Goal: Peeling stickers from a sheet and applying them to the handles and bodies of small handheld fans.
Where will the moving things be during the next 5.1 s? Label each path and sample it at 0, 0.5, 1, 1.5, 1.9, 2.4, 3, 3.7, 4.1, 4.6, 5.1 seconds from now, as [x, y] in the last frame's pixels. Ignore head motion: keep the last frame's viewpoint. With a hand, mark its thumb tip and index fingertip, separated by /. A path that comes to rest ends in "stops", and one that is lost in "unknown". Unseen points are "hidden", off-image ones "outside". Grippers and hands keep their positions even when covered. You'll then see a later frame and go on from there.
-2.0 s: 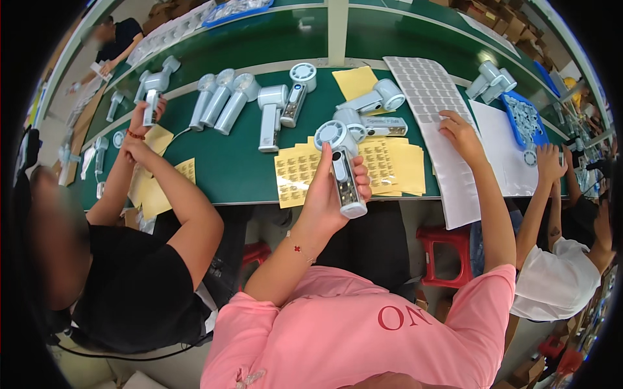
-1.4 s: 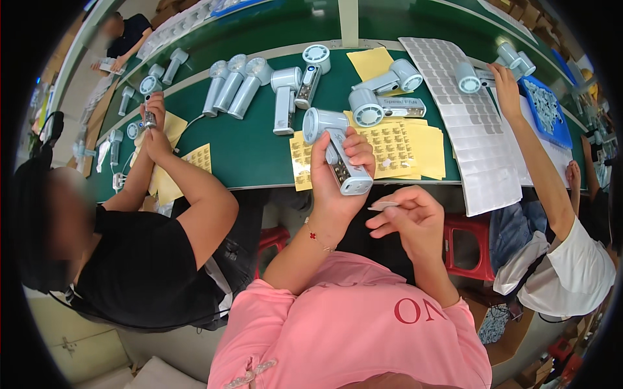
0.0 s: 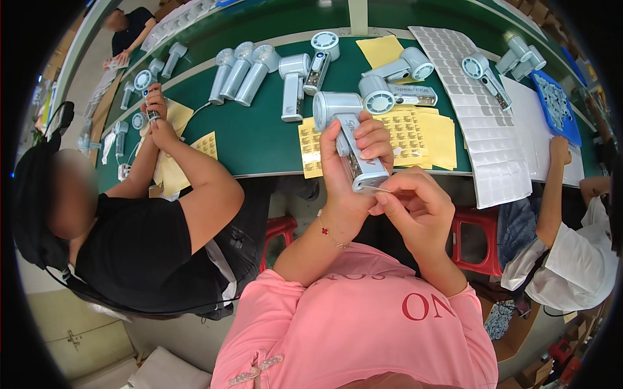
light blue handheld fan: [349, 138] [349, 139] [351, 141] [350, 143] [349, 143] [343, 144] [350, 151] [347, 146] [349, 145] stops
left hand: [333, 118]/[358, 115] [332, 119]/[358, 115] [333, 121]/[360, 117] [334, 124]/[359, 121] [333, 126]/[357, 124] [330, 133]/[354, 128] [335, 133]/[359, 132] [333, 125]/[355, 126] [339, 122]/[362, 133] stops

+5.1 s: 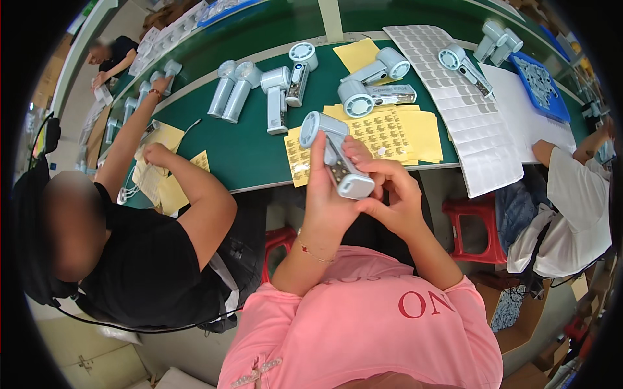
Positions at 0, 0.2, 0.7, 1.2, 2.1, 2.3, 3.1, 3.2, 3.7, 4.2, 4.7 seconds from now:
light blue handheld fan: [335, 153] [339, 152] [333, 152] [326, 157] [299, 160] [291, 145] [332, 138] [350, 144] [357, 131] stops
left hand: [322, 131]/[346, 140] [321, 129]/[346, 138] [322, 134]/[344, 141] [316, 139]/[336, 142] [297, 163]/[317, 149] [272, 148]/[308, 135] [334, 144]/[340, 143] [366, 154]/[343, 147] [371, 147]/[339, 140] stops
right hand: [355, 204]/[363, 168] [366, 195]/[362, 166] [359, 199]/[364, 169] [353, 205]/[360, 171] [348, 212]/[343, 201] [390, 149]/[391, 142] [385, 146]/[388, 143] [386, 145]/[389, 143] [398, 155]/[399, 151] [386, 147]/[388, 145] [387, 161]/[386, 155]

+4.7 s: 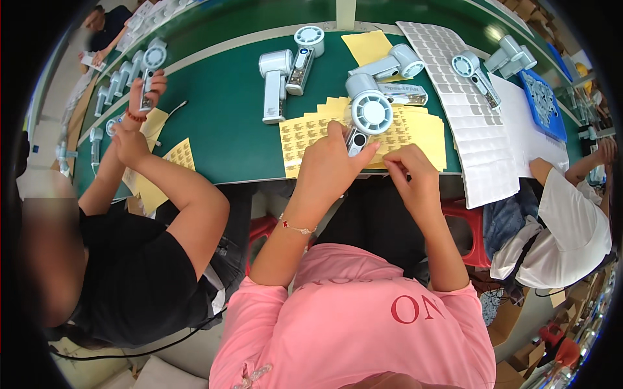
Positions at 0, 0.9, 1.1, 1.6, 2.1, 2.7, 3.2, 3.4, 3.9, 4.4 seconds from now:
light blue handheld fan: [363, 129] [360, 162] [364, 167] [364, 163] [360, 160] [358, 164] [356, 167] [348, 166] [334, 140] [287, 76]
small white sticker-lifting tab: hidden [369, 224] [379, 223] [369, 223] [369, 220] [368, 222] [365, 220] [395, 198] [398, 225] [441, 192]
left hand: [376, 147]/[342, 137] [374, 160]/[372, 147] [369, 156]/[372, 152] [345, 137]/[373, 149] [338, 132]/[373, 150] unknown
right hand: [390, 164]/[391, 159] [376, 222]/[374, 215] [383, 223]/[382, 215] [376, 220]/[372, 214] [375, 219]/[372, 212] [373, 221]/[372, 215] [373, 217]/[371, 212] [388, 208]/[390, 203] [402, 222]/[404, 218] [445, 191]/[444, 188]

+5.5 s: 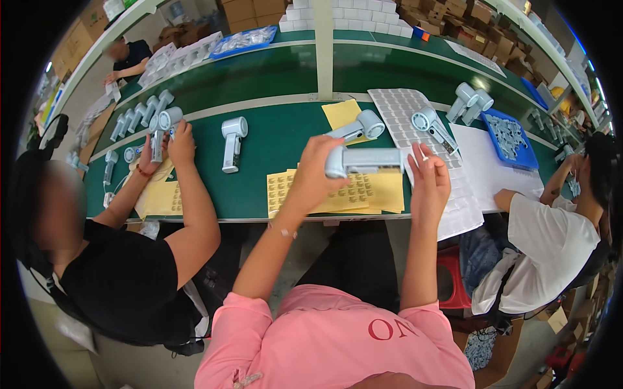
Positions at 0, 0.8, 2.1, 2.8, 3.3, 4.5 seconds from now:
light blue handheld fan: [360, 160] [352, 198] [304, 175] [324, 179] stops
small white sticker-lifting tab: [425, 159] hidden hidden hidden hidden [344, 214]
left hand: [345, 180]/[340, 143] [334, 195]/[368, 200] [307, 172]/[309, 179] [331, 178]/[320, 188] [332, 173]/[319, 185] [327, 169]/[321, 185]
right hand: [426, 161]/[421, 161] [321, 263]/[308, 254] [357, 186]/[358, 184] [348, 193]/[350, 191] [352, 202]/[353, 199] [349, 214]/[349, 212]

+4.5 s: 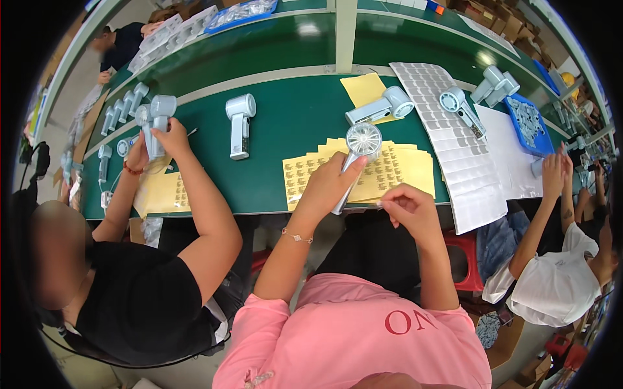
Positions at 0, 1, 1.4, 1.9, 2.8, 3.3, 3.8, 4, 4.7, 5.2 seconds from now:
light blue handheld fan: [355, 160] [365, 172] [364, 173] [362, 174] [298, 108] [255, 111] [253, 120] stops
light blue handheld fan: [384, 106] [384, 106] [384, 106] [384, 106] [384, 106] [384, 106] [388, 102] [354, 88] [365, 155] [369, 159]
small printed label sticker: [372, 205] [362, 231] [362, 232] [358, 231] hidden hidden hidden hidden hidden hidden
small white sticker-lifting tab: [380, 203] [369, 226] [368, 228] [366, 227] hidden hidden [435, 218] hidden hidden hidden
left hand: [363, 154]/[350, 169] [333, 151]/[384, 171] [331, 153]/[382, 171] [330, 154]/[381, 172] [298, 117]/[281, 121] [268, 114]/[236, 111] [380, 115]/[361, 97] [362, 101]/[345, 98] [380, 163]/[350, 159] [382, 163]/[353, 162]
right hand: [385, 204]/[385, 201] [375, 227]/[373, 218] [374, 230]/[372, 221] [370, 230]/[371, 224] [412, 203]/[413, 200] [433, 216]/[435, 211] [438, 219]/[439, 215] [416, 200]/[415, 196] [389, 181]/[391, 179] [396, 187]/[397, 184]

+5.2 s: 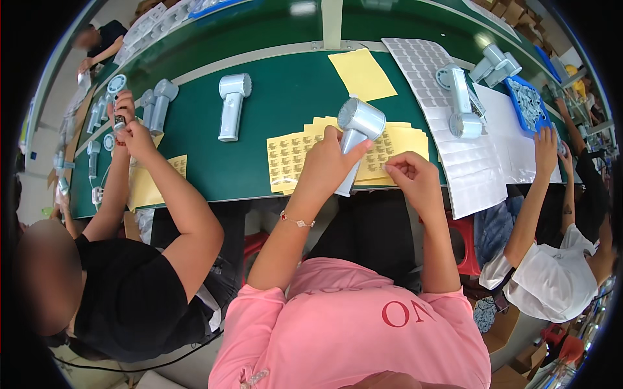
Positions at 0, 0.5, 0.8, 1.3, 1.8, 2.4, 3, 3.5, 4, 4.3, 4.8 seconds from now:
light blue handheld fan: [355, 139] [358, 141] [358, 140] [360, 141] [358, 140] [362, 151] [360, 153] [359, 154] [357, 157] [358, 157] [355, 164]
small printed label sticker: hidden hidden hidden hidden hidden [369, 224] [354, 219] [354, 220] [352, 219] [352, 219] [347, 226]
small white sticker-lifting tab: hidden hidden hidden hidden hidden [376, 218] [362, 216] [361, 217] [359, 216] [359, 216] [382, 205]
left hand: [371, 143]/[340, 142] [372, 146]/[342, 143] [372, 146]/[343, 143] [373, 146]/[344, 144] [372, 147]/[343, 142] [341, 132]/[369, 150] [331, 135]/[368, 149] [330, 135]/[370, 150] [328, 138]/[368, 152] [328, 138]/[368, 153] [328, 143]/[371, 161]
right hand: [387, 169]/[388, 165] [379, 158]/[382, 159] [382, 173]/[383, 170] [378, 160]/[381, 158] [379, 173]/[381, 171] [384, 216]/[382, 211] [369, 214]/[368, 209] [367, 217]/[366, 210] [365, 218]/[364, 211] [364, 221]/[365, 213] [383, 215]/[386, 208]

